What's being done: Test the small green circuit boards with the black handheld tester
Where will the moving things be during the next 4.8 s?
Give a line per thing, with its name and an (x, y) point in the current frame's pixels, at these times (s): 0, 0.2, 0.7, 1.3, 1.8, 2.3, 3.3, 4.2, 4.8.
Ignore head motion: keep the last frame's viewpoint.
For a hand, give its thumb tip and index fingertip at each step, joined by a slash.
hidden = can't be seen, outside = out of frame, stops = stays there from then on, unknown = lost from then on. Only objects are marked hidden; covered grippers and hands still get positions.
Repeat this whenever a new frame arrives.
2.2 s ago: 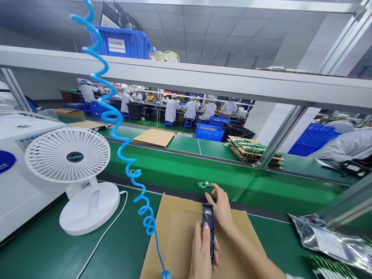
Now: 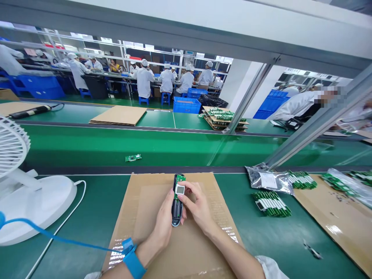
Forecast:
black handheld tester: (177, 201) (178, 201) (178, 202) (177, 202) (178, 202) (178, 198) (173, 196) (170, 198) (169, 202)
small green circuit board with display: (180, 188) (181, 187) (180, 186) (180, 187) (180, 187) (193, 189) (189, 197) stops
small green circuit board with display: (133, 158) (133, 158) (133, 158) (133, 158) (133, 158) (133, 158) (184, 160) (188, 201) (185, 193)
left hand: (174, 188)/(184, 206) (175, 190)/(184, 202) (174, 191)/(184, 194) (174, 191)/(185, 193) (174, 190)/(185, 192) (175, 193)/(177, 184) (173, 191)/(174, 183) (180, 193)/(176, 189) (181, 193)/(180, 190)
right hand: (180, 193)/(179, 184) (181, 193)/(179, 184) (180, 193)/(178, 183) (179, 193)/(178, 183) (179, 193)/(178, 184) (190, 187)/(194, 188) (183, 162)/(182, 158) (191, 185)/(181, 189) (212, 160)/(206, 165)

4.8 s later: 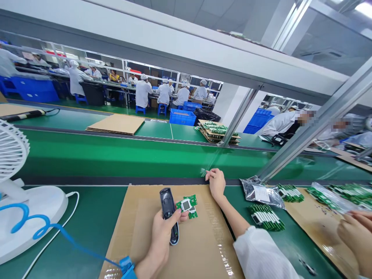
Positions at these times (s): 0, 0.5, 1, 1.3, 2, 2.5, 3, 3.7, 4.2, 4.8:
black handheld tester: (169, 215) (170, 219) (171, 219) (169, 219) (171, 222) (174, 225) (174, 224) (179, 228) (181, 232) (181, 232)
small green circuit board with display: (187, 205) (190, 202) (189, 201) (180, 197) (182, 202) (186, 204) (185, 204) (197, 207) (200, 208) (200, 208)
small clear protective film: (204, 172) (205, 173) (213, 168) (209, 165) (196, 204) (192, 208) (198, 205) (195, 208) (191, 213) (192, 213)
left hand: (182, 206)/(179, 202) (180, 202)/(178, 203) (179, 202)/(178, 204) (178, 203)/(175, 205) (183, 207)/(180, 201) (185, 211)/(184, 208) (187, 210)/(186, 203) (193, 213)/(191, 203) (197, 220)/(194, 208) (196, 220)/(193, 209)
right hand: (209, 172)/(203, 177) (207, 166)/(209, 166) (216, 162)/(217, 165) (211, 162)/(209, 165) (197, 207)/(196, 203) (197, 208)/(192, 207) (200, 204)/(199, 200) (197, 205)/(193, 210) (192, 209)/(191, 215) (193, 210)/(191, 215)

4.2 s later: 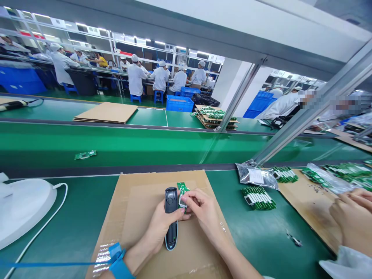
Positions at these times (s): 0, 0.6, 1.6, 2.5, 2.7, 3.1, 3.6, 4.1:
black handheld tester: (171, 217) (171, 218) (170, 219) (168, 217) (167, 215) (169, 213) (172, 211) (176, 210)
small green circuit board with display: (183, 196) (183, 196) (179, 199) (177, 198) (179, 198) (192, 187) (192, 187) (185, 190)
left hand: (187, 206)/(186, 194) (186, 205)/(185, 195) (183, 201)/(182, 194) (175, 195)/(177, 189) (175, 195)/(178, 189) (177, 195)/(179, 194) (170, 191)/(181, 203) (173, 193)/(186, 205)
right hand: (183, 195)/(182, 201) (183, 196)/(182, 201) (182, 198)/(181, 204) (181, 198)/(181, 183) (181, 200)/(176, 191) (195, 187)/(194, 180) (190, 189)/(193, 182) (185, 195)/(186, 186)

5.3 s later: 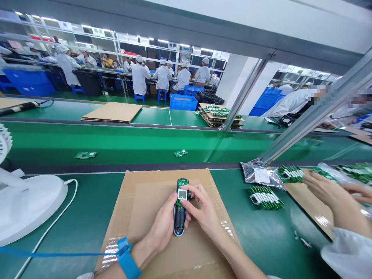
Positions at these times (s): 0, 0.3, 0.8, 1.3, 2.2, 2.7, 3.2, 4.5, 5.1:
black handheld tester: (180, 208) (180, 208) (175, 198) (170, 195) (171, 198) (174, 202) (176, 203) (175, 202) (167, 192)
small green circuit board with display: (183, 193) (183, 193) (202, 188) (189, 189) stops
small green circuit board with display: (181, 153) (181, 153) (181, 153) (181, 153) (205, 159) (182, 186) (181, 187) (180, 187) (195, 185)
left hand: (177, 191)/(190, 200) (178, 191)/(191, 196) (173, 190)/(172, 180) (166, 188)/(164, 179) (167, 187)/(175, 183) (174, 188)/(183, 190) (173, 188)/(184, 195) (174, 188)/(186, 192) (165, 186)/(162, 176)
right hand: (184, 199)/(180, 189) (183, 199)/(180, 190) (199, 188)/(201, 187) (186, 191)/(186, 188) (205, 155)/(206, 159) (182, 194)/(180, 184) (181, 193)/(178, 185) (179, 195)/(177, 185) (191, 185)/(195, 183)

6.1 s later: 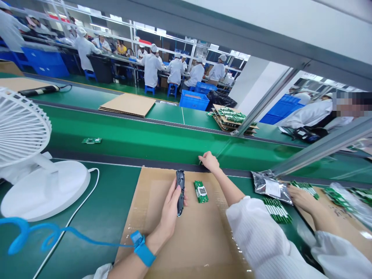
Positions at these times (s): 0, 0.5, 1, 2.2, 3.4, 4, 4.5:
black handheld tester: (180, 192) (182, 193) (185, 193) (191, 205) (193, 205) (194, 203) (184, 193)
small green circuit board with display: (201, 161) (202, 187) (210, 192) (204, 192) (204, 192) (207, 192) (211, 189)
left hand: (180, 185)/(178, 177) (188, 188)/(188, 181) (197, 197)/(191, 188) (190, 191)/(201, 201) (193, 191)/(202, 198) (196, 196)/(199, 188) (184, 186)/(187, 182)
right hand: (198, 155)/(202, 157) (203, 186)/(200, 178) (200, 194)/(195, 188) (195, 199)/(194, 189) (194, 200)/(194, 187) (196, 199)/(199, 190) (206, 189)/(207, 186)

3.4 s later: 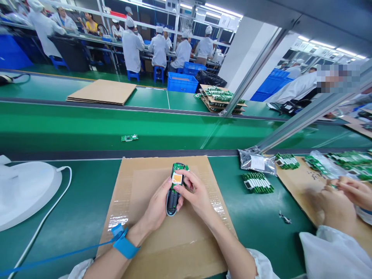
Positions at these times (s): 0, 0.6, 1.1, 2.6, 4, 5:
black handheld tester: (174, 191) (175, 189) (165, 180) (159, 181) (172, 191) (172, 192)
small green circuit board with display: (177, 177) (182, 177) (190, 172) (182, 176) hidden hidden
small green circuit board with display: (130, 138) (130, 138) (130, 138) (171, 153) (177, 178) (177, 178)
left hand: (174, 177)/(184, 183) (176, 182)/(182, 173) (164, 173)/(169, 169) (163, 173)/(167, 172) (169, 176)/(184, 184) (172, 177)/(184, 184)
right hand: (175, 186)/(175, 173) (177, 184)/(181, 175) (189, 172)/(191, 169) (178, 149)/(172, 150) (178, 184)/(176, 175) (178, 183)/(176, 175)

